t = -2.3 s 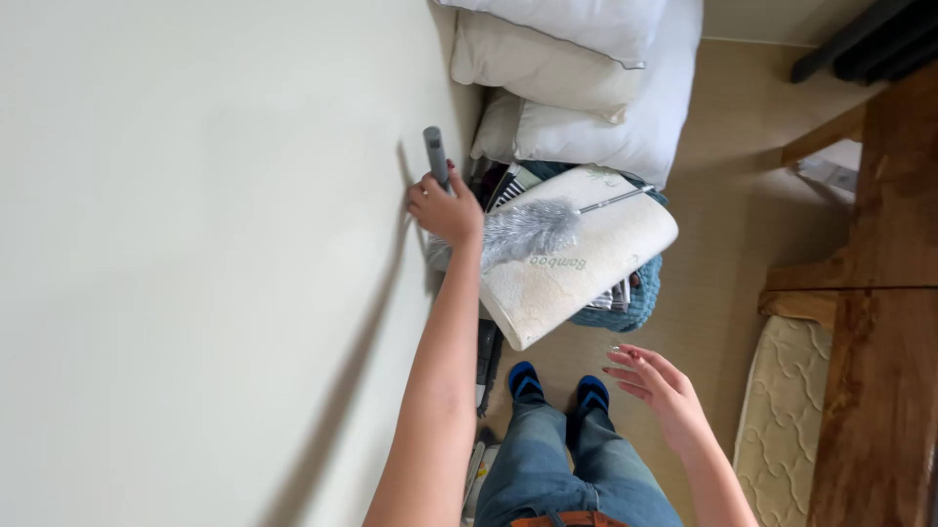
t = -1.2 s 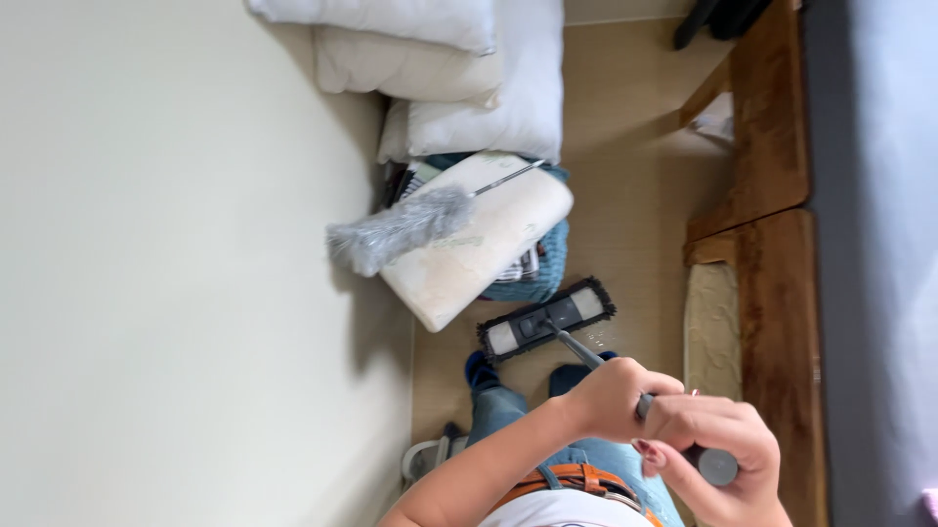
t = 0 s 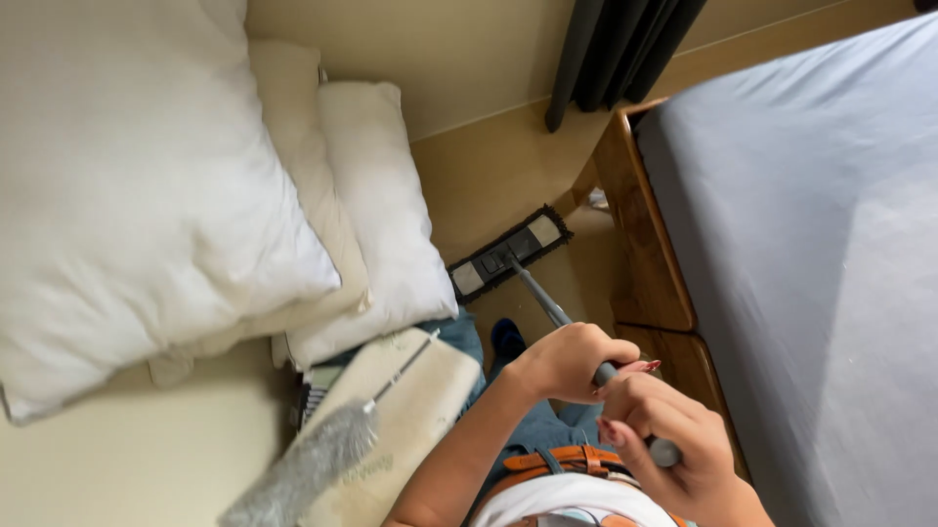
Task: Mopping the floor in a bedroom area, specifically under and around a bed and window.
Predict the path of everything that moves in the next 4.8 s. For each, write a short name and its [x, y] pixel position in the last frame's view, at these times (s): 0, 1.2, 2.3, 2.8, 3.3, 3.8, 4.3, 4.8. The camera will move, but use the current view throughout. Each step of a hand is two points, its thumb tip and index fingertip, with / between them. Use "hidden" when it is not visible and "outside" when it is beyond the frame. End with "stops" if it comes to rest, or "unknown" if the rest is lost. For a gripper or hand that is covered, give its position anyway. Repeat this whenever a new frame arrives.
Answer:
flat mop with gray handle: [539, 296] outside outside outside outside outside outside outside
left hand: [634, 377]/[624, 368] outside outside [719, 25]/[767, 48] [695, 37]/[686, 52] outside outside outside
right hand: [610, 422]/[640, 445] outside outside outside/[776, 1] [692, 9]/[697, 18] outside outside outside

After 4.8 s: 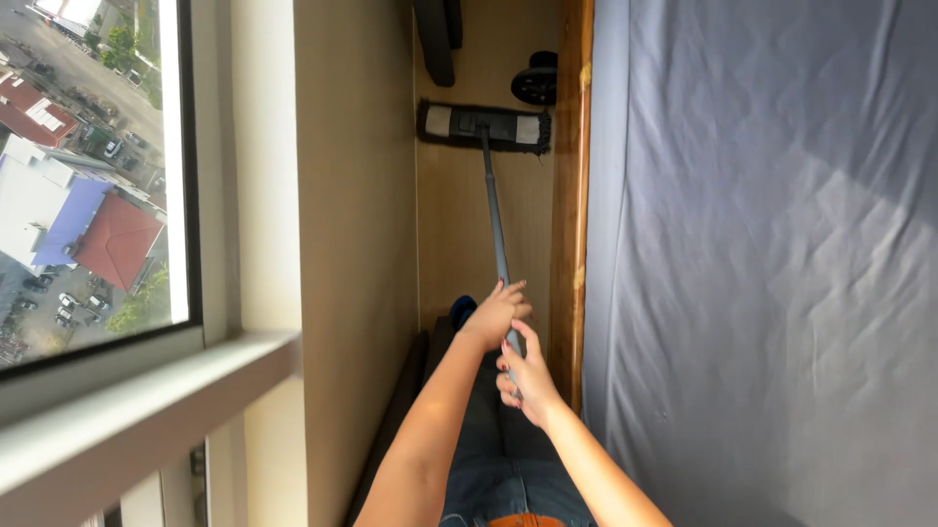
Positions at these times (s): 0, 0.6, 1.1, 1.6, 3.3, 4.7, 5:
flat mop with gray handle: [495, 220] [490, 219] [496, 142] [496, 183] hidden outside outside
dark gray curtain: [437, 35] [437, 35] [437, 35] [437, 35] [437, 35] outside outside
left hand: [512, 331]/[530, 321] [543, 342]/[557, 327] [529, 255]/[539, 252] [528, 311]/[540, 296] outside outside outside
right hand: [505, 343]/[509, 325] [529, 359]/[532, 343] [517, 262]/[519, 251] [523, 324]/[531, 309] unknown

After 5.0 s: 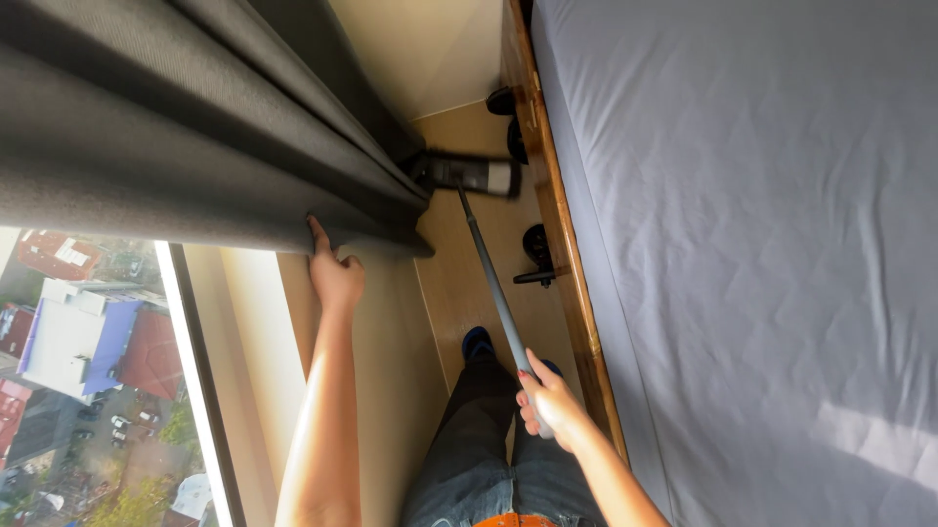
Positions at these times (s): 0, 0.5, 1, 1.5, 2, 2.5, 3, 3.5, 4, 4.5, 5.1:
flat mop with gray handle: [488, 268] [472, 215] [486, 259] [465, 220] [505, 283] [496, 294] [481, 267] [561, 347] [569, 311] [638, 351] [647, 472]
dark gray curtain: [220, 129] [217, 135] [234, 147] [229, 156] [220, 171] [262, 164] [340, 207] stops
left hand: [345, 259]/[311, 213] [357, 253]/[322, 209] [365, 250]/[334, 204] [362, 267]/[329, 222] [364, 276]/[318, 239] [416, 278]/[370, 235] [494, 409]/[475, 371] [500, 428]/[501, 410] [496, 465]/[495, 447] [523, 494]/[520, 474] [551, 488]/[550, 469]
right hand: [521, 373]/[526, 347] [506, 306]/[508, 286] [536, 354]/[539, 330] [495, 305]/[500, 283] [570, 393]/[569, 367] [554, 406]/[555, 378] [534, 363]/[534, 334] [651, 434]/[643, 401] [656, 369]/[656, 346] [738, 395]/[734, 360] outside/[797, 525]

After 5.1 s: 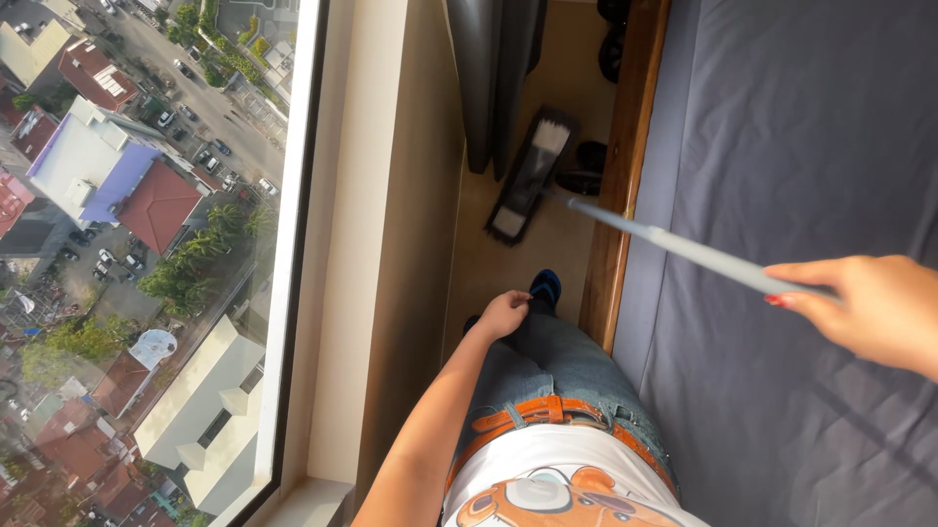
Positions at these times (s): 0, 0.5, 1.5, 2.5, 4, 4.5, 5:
flat mop with gray handle: [638, 230] [555, 315] [479, 213] [495, 236] [491, 247] [544, 382] [509, 320]
left hand: [523, 308]/[525, 297] [522, 364]/[524, 360] [497, 262]/[500, 272] [525, 305]/[524, 314] [513, 298]/[505, 310] [586, 444]/[575, 437] [528, 381]/[518, 371]
right hand: [782, 299]/[770, 272] [632, 422]/[635, 393] [493, 323]/[500, 299] [530, 369]/[533, 347] [515, 358]/[514, 334] [616, 526]/outside [536, 457]/[528, 436]

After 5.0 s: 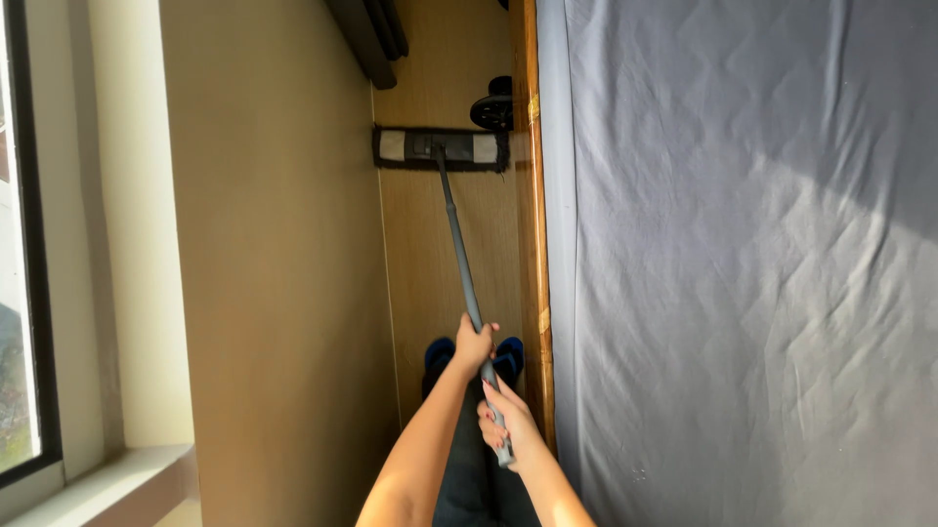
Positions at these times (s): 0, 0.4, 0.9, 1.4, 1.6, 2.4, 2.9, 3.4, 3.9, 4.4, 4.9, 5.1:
flat mop with gray handle: [460, 252] [463, 295] [457, 269] [460, 312] [459, 353] [442, 291] [443, 293] [452, 307] [510, 477] [465, 345] [459, 350] [475, 420]
left hand: [489, 328]/[479, 320] [497, 385]/[487, 370] [478, 353]/[469, 338] [487, 400]/[482, 385] [490, 458]/[483, 438] [466, 365]/[464, 362] [468, 367]/[463, 360] [470, 371]/[464, 355] outside [487, 410]/[474, 387] [488, 420]/[472, 398] [515, 518]/[497, 488]
right hand: [489, 391]/[482, 373] [504, 468]/[500, 436] [463, 426]/[467, 398] [479, 488]/[475, 456] outside/[478, 521] [449, 447]/[454, 416] [453, 442]/[456, 413] [466, 452]/[467, 424] outside [496, 492]/[492, 462] [491, 508]/[488, 477] outside

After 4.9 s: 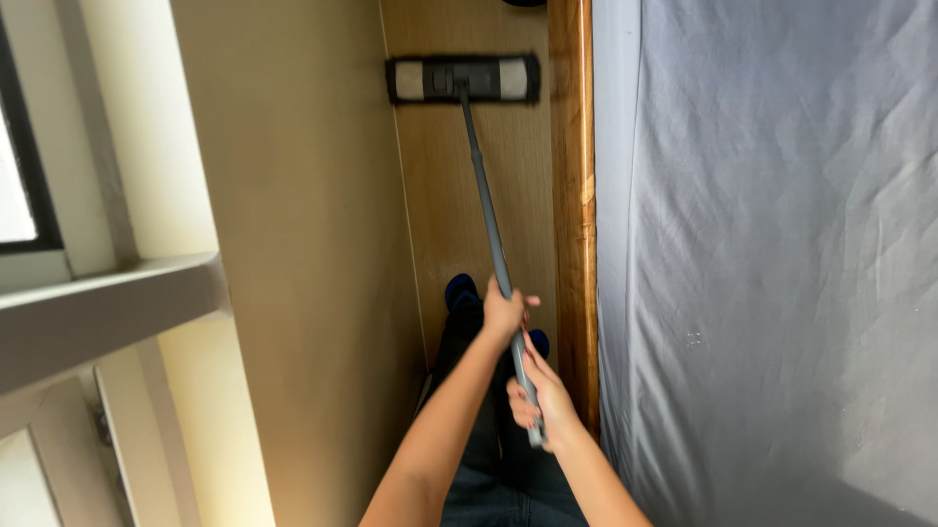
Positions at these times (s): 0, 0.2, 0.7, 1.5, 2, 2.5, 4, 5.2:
flat mop with gray handle: [488, 209] [506, 284] [515, 315] [482, 128] [536, 309] [528, 396] [477, 321] [486, 407]
left hand: [518, 290]/[500, 271] [549, 381]/[529, 356] [560, 419]/[538, 395] [506, 199]/[496, 188] [570, 390]/[553, 379] [581, 485]/[564, 470] [521, 368]/[514, 369] [547, 475]/[536, 463]
right hand: [530, 358]/[524, 334] [569, 466]/[556, 435] [578, 498]/[569, 468] [513, 244]/[507, 226] [598, 487]/[585, 456] outside/[591, 524] [524, 477]/[520, 437] outside

